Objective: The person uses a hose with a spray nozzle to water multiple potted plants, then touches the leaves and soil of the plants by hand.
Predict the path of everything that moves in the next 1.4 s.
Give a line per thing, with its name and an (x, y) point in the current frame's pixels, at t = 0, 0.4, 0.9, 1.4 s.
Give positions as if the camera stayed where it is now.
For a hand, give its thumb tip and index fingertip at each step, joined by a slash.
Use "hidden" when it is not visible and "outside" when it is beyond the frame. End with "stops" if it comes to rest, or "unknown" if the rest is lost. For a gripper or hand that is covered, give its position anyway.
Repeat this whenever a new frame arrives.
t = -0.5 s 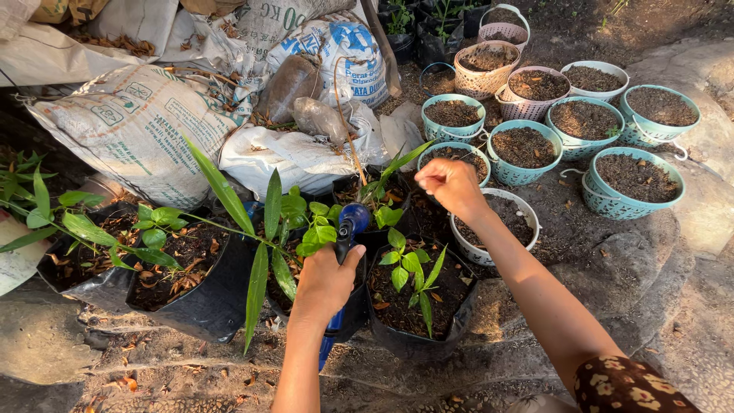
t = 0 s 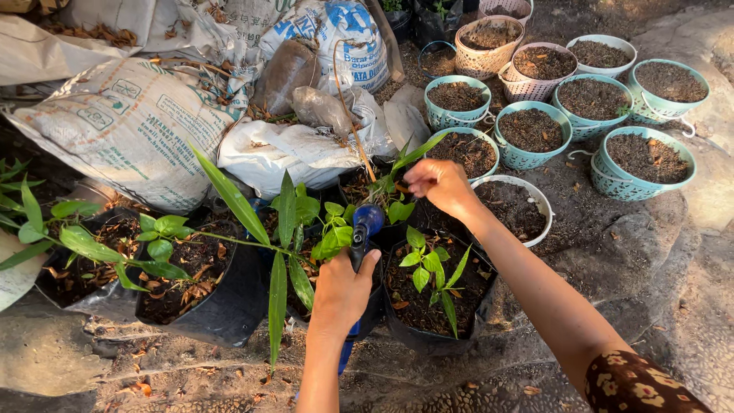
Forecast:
blue hose spray nozzle: (365, 228) (379, 235) (390, 265) (391, 323)
left hand: (377, 252)/(359, 262) (393, 265)/(375, 278) (407, 299)/(386, 312) (418, 361)/(399, 395)
right hand: (419, 183)/(409, 175) (393, 221)/(379, 210) (403, 230)/(391, 217) (464, 247)/(458, 244)

